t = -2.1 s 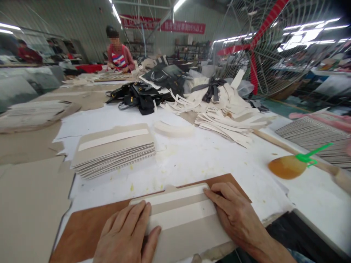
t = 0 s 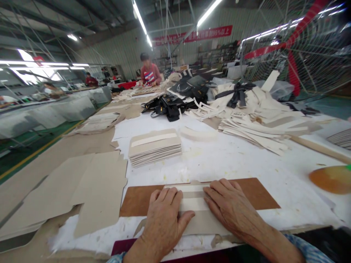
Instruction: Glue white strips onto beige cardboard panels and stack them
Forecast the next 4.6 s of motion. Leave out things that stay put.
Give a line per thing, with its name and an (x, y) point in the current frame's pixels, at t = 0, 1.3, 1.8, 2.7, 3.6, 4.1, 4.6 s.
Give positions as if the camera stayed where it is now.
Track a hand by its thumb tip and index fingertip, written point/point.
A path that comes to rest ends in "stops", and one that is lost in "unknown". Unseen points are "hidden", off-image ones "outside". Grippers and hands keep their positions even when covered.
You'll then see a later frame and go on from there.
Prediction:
beige cardboard panel with white strips: (195, 209) (219, 155) (212, 158) (218, 158) stops
beige cardboard panel with white strip: (154, 140) (154, 140) (154, 140) (154, 136) (170, 111) (207, 154) (206, 199)
left hand: (191, 212)/(184, 195) (198, 159)/(191, 147) (158, 164)/(158, 156) (142, 151)/(142, 145) (141, 161)/(143, 154) (145, 161)/(145, 151) (150, 164)/(146, 152)
right hand: (208, 196)/(206, 195) (244, 154)/(241, 148) (232, 157)/(227, 154) (166, 133)/(168, 132) (177, 100)/(183, 98) (225, 131)/(229, 131) (235, 181)/(238, 185)

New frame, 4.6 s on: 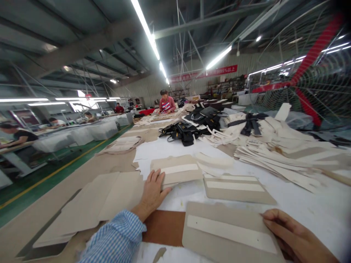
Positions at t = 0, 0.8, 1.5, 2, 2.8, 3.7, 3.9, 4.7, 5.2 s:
beige cardboard panel with white strip: (228, 234) (223, 238) (209, 218) (209, 218) (221, 237) (220, 244) (219, 237) (223, 245) (219, 243)
left hand: (167, 186)/(164, 173) (169, 189)/(168, 176) (165, 184)/(163, 171) (163, 178)/(160, 167) (180, 250)/(185, 227) outside/(201, 262) outside/(224, 262) outside/(229, 259) outside/(228, 257)
right hand: (259, 215)/(265, 221) (254, 222)/(250, 216) (200, 180)/(188, 161) (196, 176)/(188, 160) outside/(271, 248) (262, 255)/(244, 243) (238, 258)/(213, 246) unknown

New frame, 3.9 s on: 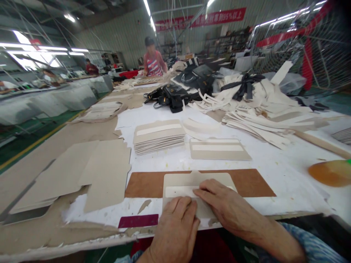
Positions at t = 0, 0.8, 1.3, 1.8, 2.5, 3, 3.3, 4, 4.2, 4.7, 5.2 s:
beige cardboard panel with white strip: (197, 188) (200, 194) (197, 193) (201, 194) (208, 197) (209, 197) (208, 197) (204, 195) stops
glue bottle with green nozzle: (331, 172) (331, 172) (306, 175) (286, 177) (200, 173) (190, 170) (185, 167) (182, 164) (181, 164) (189, 161) (193, 160)
left hand: (194, 219)/(199, 206) (209, 227)/(203, 203) (208, 222)/(203, 202) (211, 223)/(203, 203) (214, 226)/(204, 203) stops

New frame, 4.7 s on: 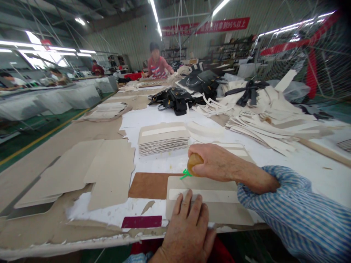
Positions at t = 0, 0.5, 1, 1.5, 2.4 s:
glue bottle with green nozzle: (195, 164) (200, 163) (213, 163) (229, 164) (266, 167)
right hand: (198, 168)/(197, 165) (202, 168)/(201, 164) (214, 167)/(212, 163) (227, 167)/(225, 164) (261, 169)/(256, 166)

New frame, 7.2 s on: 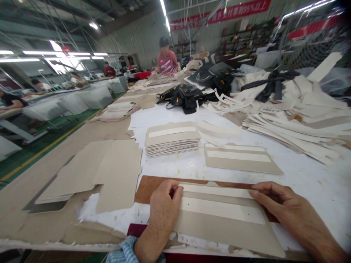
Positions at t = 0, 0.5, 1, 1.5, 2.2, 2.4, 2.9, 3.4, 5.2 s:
beige cardboard panel with white strip: (222, 215) (220, 215) (222, 213) (219, 210) (220, 209) (220, 210) (220, 210) (216, 209) (217, 210)
white strip: (217, 191) (217, 191) (217, 191) (211, 189) (211, 188) (210, 187) (210, 188) (213, 187) (215, 189)
right hand: (250, 190)/(251, 193) (251, 193)/(254, 195) (252, 195)/(255, 197) (250, 192)/(252, 196) (249, 192)/(255, 197) (249, 192)/(254, 199) (249, 192)/(253, 197) (257, 182)/(263, 194) (321, 173)/(325, 172)

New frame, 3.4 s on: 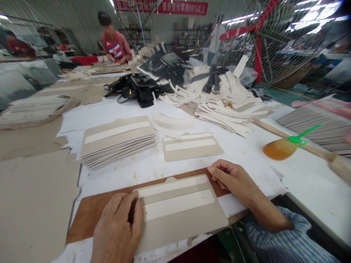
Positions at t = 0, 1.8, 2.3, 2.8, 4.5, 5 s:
beige cardboard panel with white strip: (177, 208) (176, 210) (182, 207) (181, 209) (172, 212) (190, 162)
white strip: (172, 186) (173, 187) (173, 187) (170, 188) (170, 189) (187, 150)
left hand: (138, 200)/(139, 195) (127, 205)/(134, 199) (144, 208)/(149, 197) (145, 206)/(148, 197) unknown
right hand: (207, 169)/(213, 177) (245, 148)/(247, 146) (215, 182)/(202, 181) (205, 189)/(191, 188) (218, 203)/(208, 183) (225, 153)/(218, 143)

